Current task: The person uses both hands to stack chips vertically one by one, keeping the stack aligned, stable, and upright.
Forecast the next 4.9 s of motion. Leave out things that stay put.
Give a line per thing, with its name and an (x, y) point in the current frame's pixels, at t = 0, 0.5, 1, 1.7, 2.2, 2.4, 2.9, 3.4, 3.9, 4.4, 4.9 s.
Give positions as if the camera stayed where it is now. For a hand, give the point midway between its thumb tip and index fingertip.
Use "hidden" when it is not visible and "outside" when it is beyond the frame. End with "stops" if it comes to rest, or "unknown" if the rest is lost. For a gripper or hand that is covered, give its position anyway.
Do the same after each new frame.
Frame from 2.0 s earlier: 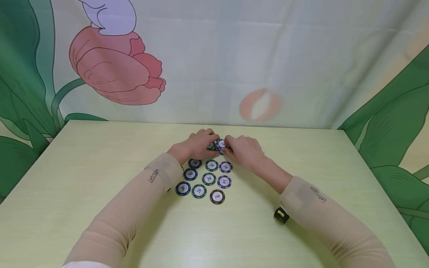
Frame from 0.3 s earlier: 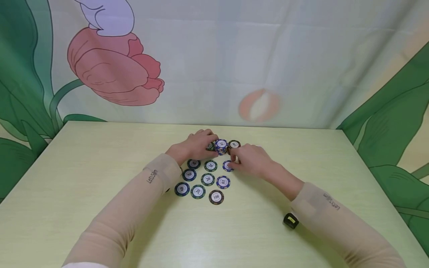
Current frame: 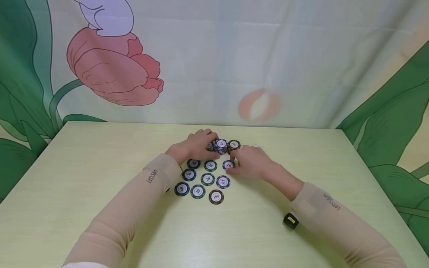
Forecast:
purple poker chip: (229, 165) (229, 166) (229, 165) (229, 164) (229, 155) (229, 152) (227, 149) (225, 146) (223, 144) stops
right hand: (223, 164) (224, 165) (225, 165) (226, 163) (225, 154) (224, 151) (223, 149) (221, 148) stops

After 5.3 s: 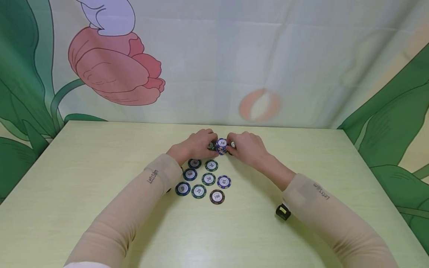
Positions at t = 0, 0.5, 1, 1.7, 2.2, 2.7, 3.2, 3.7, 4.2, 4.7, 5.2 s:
brown poker chip: (217, 197) (217, 197) (217, 197) (223, 197) (237, 193) (239, 191) (238, 191) (238, 189) (240, 181) (241, 154) (238, 146)
left hand: (213, 146) (214, 146) (218, 146) (222, 146) (229, 146) (229, 145) (228, 146) (224, 147) stops
right hand: (222, 145) (223, 161) (217, 186) (221, 192) (235, 189) (234, 187) (234, 185) (235, 185) (236, 176) (236, 153) (234, 147)

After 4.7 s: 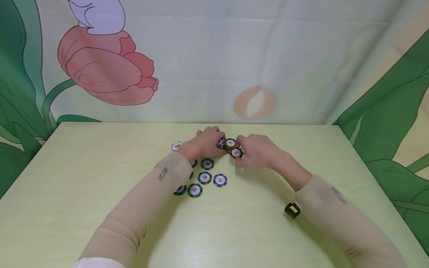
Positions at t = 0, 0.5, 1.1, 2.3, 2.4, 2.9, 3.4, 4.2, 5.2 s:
brown poker chip: (237, 153) (234, 145) (233, 143) stops
purple poker chip: (220, 180) (220, 180) (220, 180) (220, 180) (220, 180) (220, 180) (220, 180) (220, 180) (219, 169)
left hand: (220, 146) (219, 146) (219, 146) (219, 145) (219, 145) (215, 145) (210, 145) stops
right hand: (232, 152) (230, 145) (227, 143) (227, 142) (227, 144) (224, 160) (215, 175) (216, 176) (215, 165)

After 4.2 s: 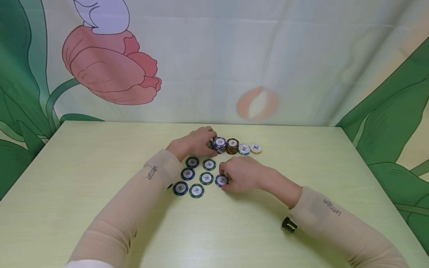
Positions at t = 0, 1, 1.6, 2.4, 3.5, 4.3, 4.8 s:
purple poker chip: (222, 180) (221, 169) (225, 146) (223, 142) stops
right hand: (218, 176) (217, 166) (221, 146) (218, 143) (218, 143) (217, 142) (215, 153)

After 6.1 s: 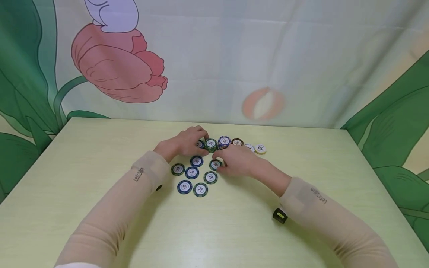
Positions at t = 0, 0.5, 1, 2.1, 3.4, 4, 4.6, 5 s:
green poker chip: (216, 165) (216, 165) (216, 165) (213, 150) (211, 145) stops
right hand: (211, 162) (212, 163) (214, 164) (211, 150) (210, 146) (210, 145) (210, 144) (209, 155)

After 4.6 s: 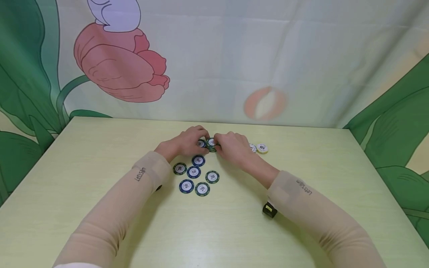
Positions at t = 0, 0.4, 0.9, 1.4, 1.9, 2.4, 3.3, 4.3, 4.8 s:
green poker chip: (212, 176) (212, 176) (212, 176) (214, 168) (214, 165) (214, 165) (213, 163) (214, 146) (213, 145)
right hand: (212, 144) (211, 155) (213, 169) (213, 164) (211, 163) (211, 163) (212, 162) (213, 148) (211, 146)

